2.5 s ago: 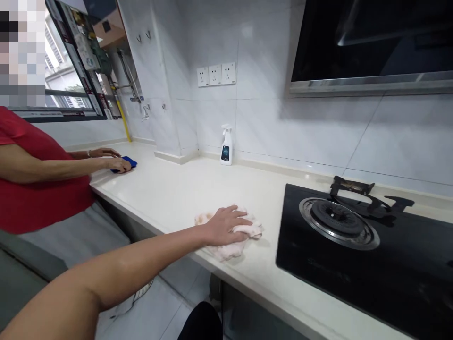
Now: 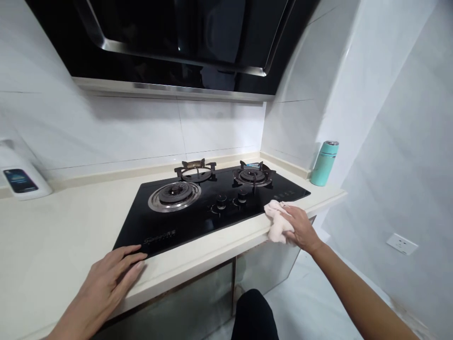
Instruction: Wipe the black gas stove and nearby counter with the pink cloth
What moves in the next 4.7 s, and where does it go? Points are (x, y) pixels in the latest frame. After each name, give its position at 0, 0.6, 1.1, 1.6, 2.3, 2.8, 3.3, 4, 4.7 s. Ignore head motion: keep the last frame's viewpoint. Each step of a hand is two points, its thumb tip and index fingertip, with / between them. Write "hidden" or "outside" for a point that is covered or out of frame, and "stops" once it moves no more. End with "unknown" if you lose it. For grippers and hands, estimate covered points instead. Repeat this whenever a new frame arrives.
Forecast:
pink cloth: (278, 220) (265, 201) (286, 201) (306, 201) (222, 254) (282, 206) (262, 201) (252, 213) (234, 189)
right hand: (282, 230)/(277, 214) (264, 198)/(263, 189) unknown

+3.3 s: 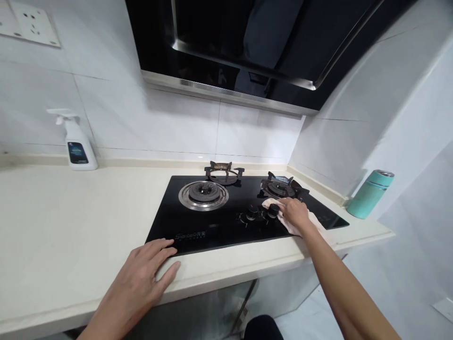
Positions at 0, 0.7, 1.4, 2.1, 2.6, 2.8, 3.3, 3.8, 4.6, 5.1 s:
pink cloth: (293, 218) (287, 231) (261, 199) (257, 202) (234, 198) (226, 205) (219, 240) (302, 228) (284, 209) (290, 217)
right hand: (278, 204)/(277, 203) (283, 206)/(284, 209) (255, 197)/(259, 183) (265, 211)/(256, 203) (236, 207)/(234, 200) (223, 216)/(222, 206) (226, 252)/(225, 242) (303, 234)/(301, 221) (277, 202)/(278, 202) (281, 215)/(287, 215)

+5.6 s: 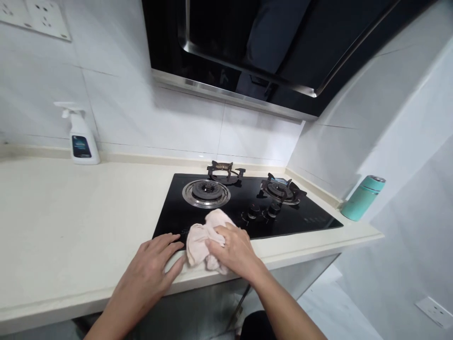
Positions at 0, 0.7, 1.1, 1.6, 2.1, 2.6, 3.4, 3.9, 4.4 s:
pink cloth: (210, 240) (258, 202) (254, 195) (222, 205) (210, 229) (274, 226) (231, 254) (280, 257) (326, 242)
right hand: (209, 239)/(213, 237) (259, 207)/(258, 202) (254, 206)/(251, 196) (218, 217)/(220, 206) (195, 245)/(201, 222) (275, 238)/(275, 226) (221, 272)/(227, 251) (274, 272)/(286, 261) (323, 255)/(328, 235)

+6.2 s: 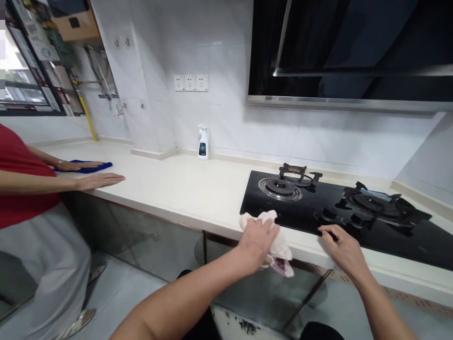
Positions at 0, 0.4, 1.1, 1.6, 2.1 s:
pink cloth: (269, 241) (205, 224) (234, 235) (178, 220) (178, 217)
left hand: (272, 261)/(277, 229) (197, 236)/(209, 209) (235, 239)/(238, 221) (177, 226)/(183, 204) (175, 214)/(172, 197)
right hand: (324, 233)/(318, 232) (322, 234)/(317, 233) (322, 238)/(317, 236) (267, 228)/(264, 223) (267, 232)/(263, 225)

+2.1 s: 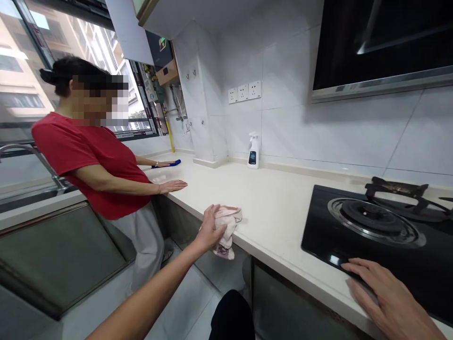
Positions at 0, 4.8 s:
pink cloth: (226, 228) (267, 199)
left hand: (224, 224)/(222, 205) (278, 205)/(275, 200)

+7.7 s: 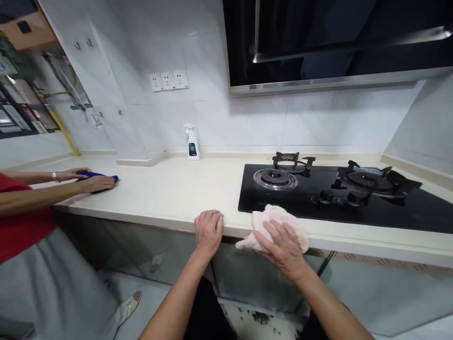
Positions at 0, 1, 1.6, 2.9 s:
pink cloth: (275, 229) (271, 231) (364, 241) hidden
left hand: (220, 217)/(223, 217) (222, 216)/(224, 216) (221, 218)/(223, 213) (231, 210)/(229, 210)
right hand: (261, 248)/(255, 236) (244, 241)/(253, 224) (347, 252)/(352, 225) unknown

